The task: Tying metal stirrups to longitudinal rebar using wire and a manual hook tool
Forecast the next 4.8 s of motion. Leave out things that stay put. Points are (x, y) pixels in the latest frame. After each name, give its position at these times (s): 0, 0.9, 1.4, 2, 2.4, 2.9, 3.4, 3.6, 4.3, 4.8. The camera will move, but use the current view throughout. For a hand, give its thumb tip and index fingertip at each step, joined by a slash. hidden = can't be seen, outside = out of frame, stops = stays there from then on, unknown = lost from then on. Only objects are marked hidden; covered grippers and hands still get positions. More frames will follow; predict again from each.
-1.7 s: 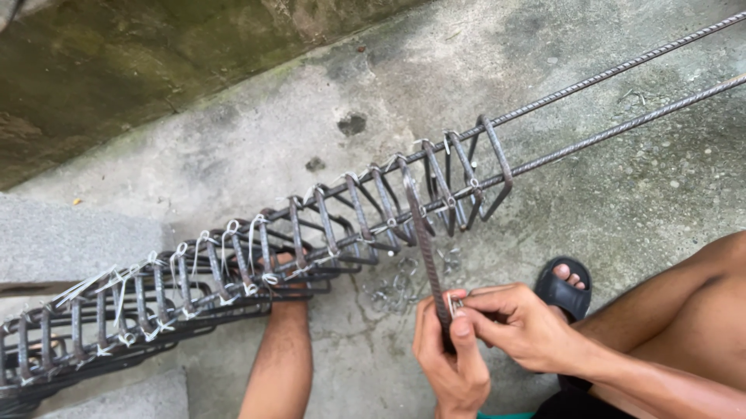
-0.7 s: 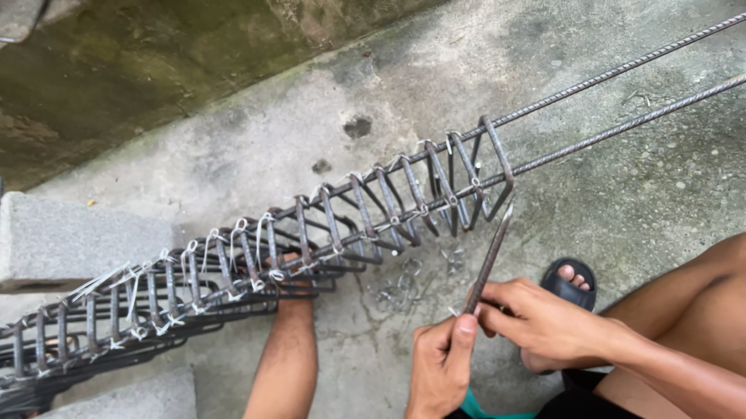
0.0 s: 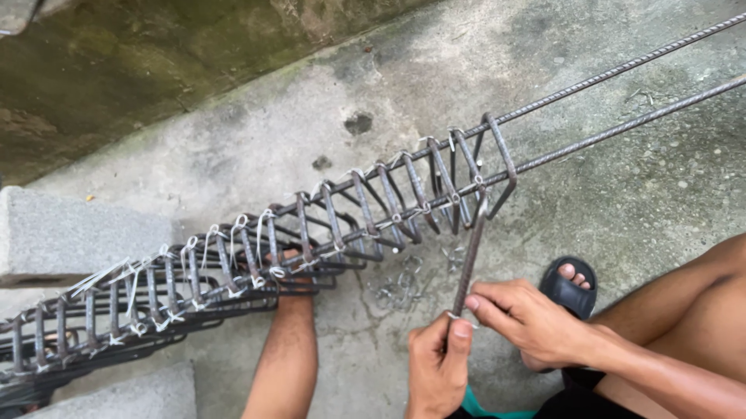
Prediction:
rebar hook tool: (466, 274) (461, 275) (449, 283) (439, 286) (472, 273) (462, 239) (491, 149) (470, 145) (497, 84) (481, 114)
folded tie wire: (462, 318) (456, 313) (456, 308) (452, 300) (551, 236) (692, 78) (683, 89) (681, 90) (656, 96) (661, 99)
left hand: (466, 327)/(464, 351) (462, 320)/(461, 346) (485, 331)/(463, 299) (471, 311)/(460, 295) (485, 302)/(484, 285) (470, 252)/(463, 223) (458, 174)/(440, 188) (456, 165)/(428, 186) (464, 131)/(456, 99) (455, 142)/(443, 136)
right hand: (472, 306)/(479, 320) (474, 302)/(487, 325) (469, 316)/(463, 316) (487, 324)/(457, 299) (560, 260)/(557, 243) (672, 110)/(683, 91) (660, 120)/(679, 105) (653, 123)/(672, 108) (634, 132)/(654, 114) (637, 132)/(654, 116)

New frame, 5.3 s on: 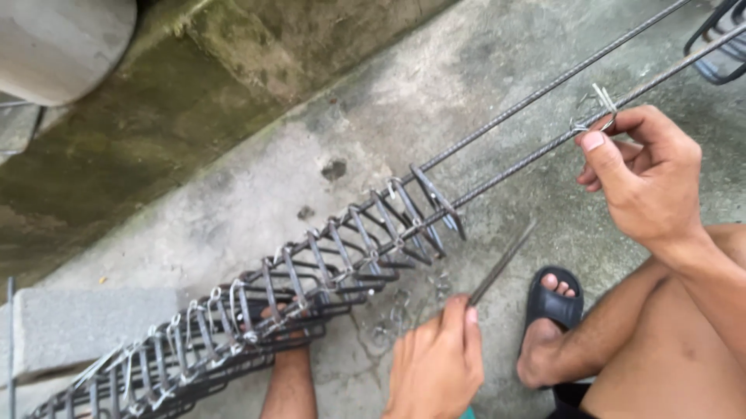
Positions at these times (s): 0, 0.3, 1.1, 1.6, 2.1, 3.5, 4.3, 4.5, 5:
rebar hook tool: (487, 283) (491, 293) (488, 266) (445, 213) (407, 271) (488, 294) (486, 317) (479, 316) (446, 304)
folded tie wire: (607, 108) (601, 116) (604, 113) (635, 88) (516, 176) (473, 190) (459, 188) (467, 199) (467, 205)
left hand: (466, 316)/(460, 303) (492, 324)/(492, 313) (501, 275)/(506, 265) (441, 278)/(425, 258) (421, 316)/(415, 288) (493, 332)/(486, 302) (495, 356)/(485, 328) (485, 371)/(482, 344) (453, 353)/(443, 318)
right hand: (588, 142)/(598, 137) (589, 148)/(600, 145) (591, 147)/(602, 142) (616, 123)/(626, 115) (525, 192)/(519, 183) (479, 202)/(486, 198) (468, 196)/(469, 188) (476, 203)/(475, 197) (485, 212)/(478, 201)

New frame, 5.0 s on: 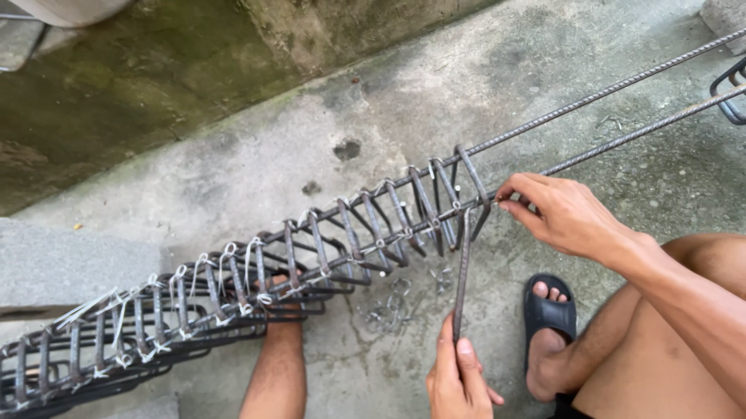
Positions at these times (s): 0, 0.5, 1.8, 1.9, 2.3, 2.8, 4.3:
rebar hook tool: (460, 297) (435, 286) (463, 286) (469, 294) (464, 286) (465, 291) (511, 293)
left hand: (464, 345)/(455, 310) (428, 324)/(434, 298) (462, 333)/(462, 309) (467, 334)/(465, 310) (460, 328)/(462, 310) (463, 331)/(462, 317) (530, 342)/(524, 322)
right hand: (512, 210)/(506, 198) (507, 209)/(508, 199) (499, 200)/(488, 196) (498, 200)/(487, 195) (501, 201)/(495, 200) (496, 206)/(494, 206) (479, 208)/(483, 207)

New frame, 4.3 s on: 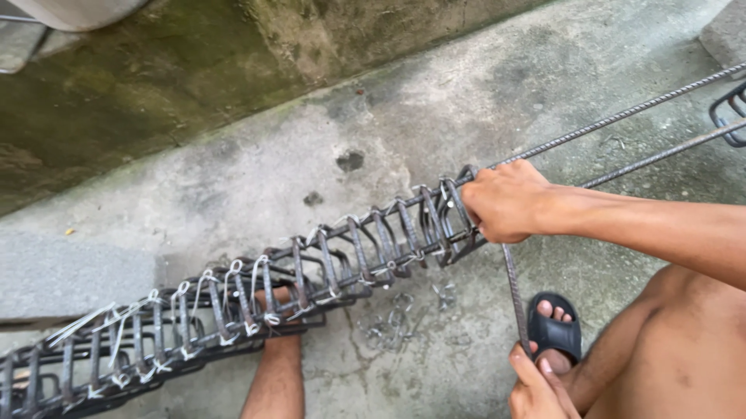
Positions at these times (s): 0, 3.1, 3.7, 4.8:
rebar hook tool: (519, 314) (502, 307) (510, 276) (452, 299)
left hand: (539, 365)/(532, 344) (566, 406)/(552, 373) (446, 294)/(468, 304) (323, 351)/(354, 336)
right hand: (489, 228)/(493, 227) (504, 239)/(486, 227) stops

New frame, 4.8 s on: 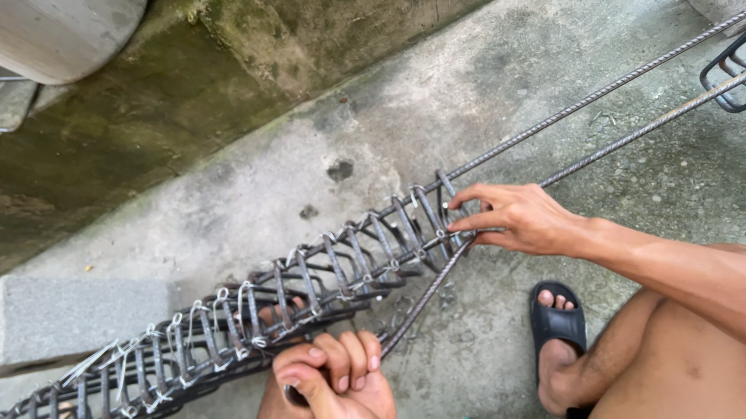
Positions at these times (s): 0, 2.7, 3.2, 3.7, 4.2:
rebar hook tool: (413, 315) hidden hidden (429, 333) (421, 320)
folded tie wire: (460, 235) (467, 227) (460, 227) (462, 222) (459, 215)
right hand: (478, 243)/(454, 230) (485, 239)/(462, 223) (479, 234)/(453, 222) (475, 227)/(452, 214) (472, 232)/(452, 212)

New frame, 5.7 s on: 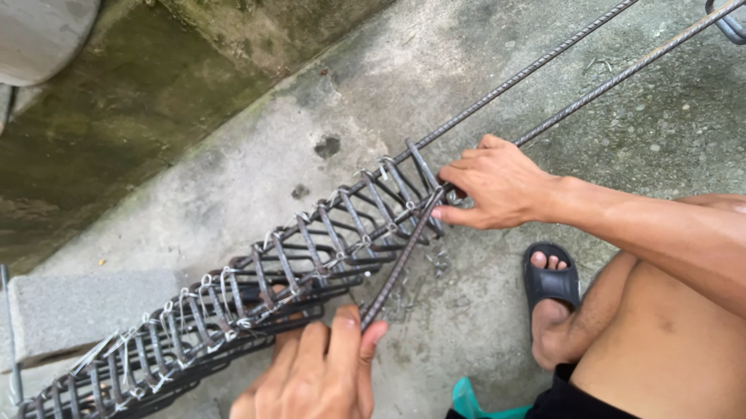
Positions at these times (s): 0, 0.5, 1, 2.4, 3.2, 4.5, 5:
rebar hook tool: (388, 285) (370, 257) (362, 253) (360, 263) (374, 279) (412, 288) (407, 292)
left hand: (373, 323)/(349, 309) (347, 285)/(324, 309) (332, 286)/(329, 315) (328, 302)/(341, 326) (353, 323)/(370, 339) (397, 336)/(420, 345) (397, 360)/(411, 353)
right hand: (439, 213)/(452, 184) (450, 206)/(459, 188) (436, 197)/(455, 193) (436, 201)/(456, 198) (440, 201)/(458, 199) (446, 198)/(459, 194) (438, 208)/(458, 193)

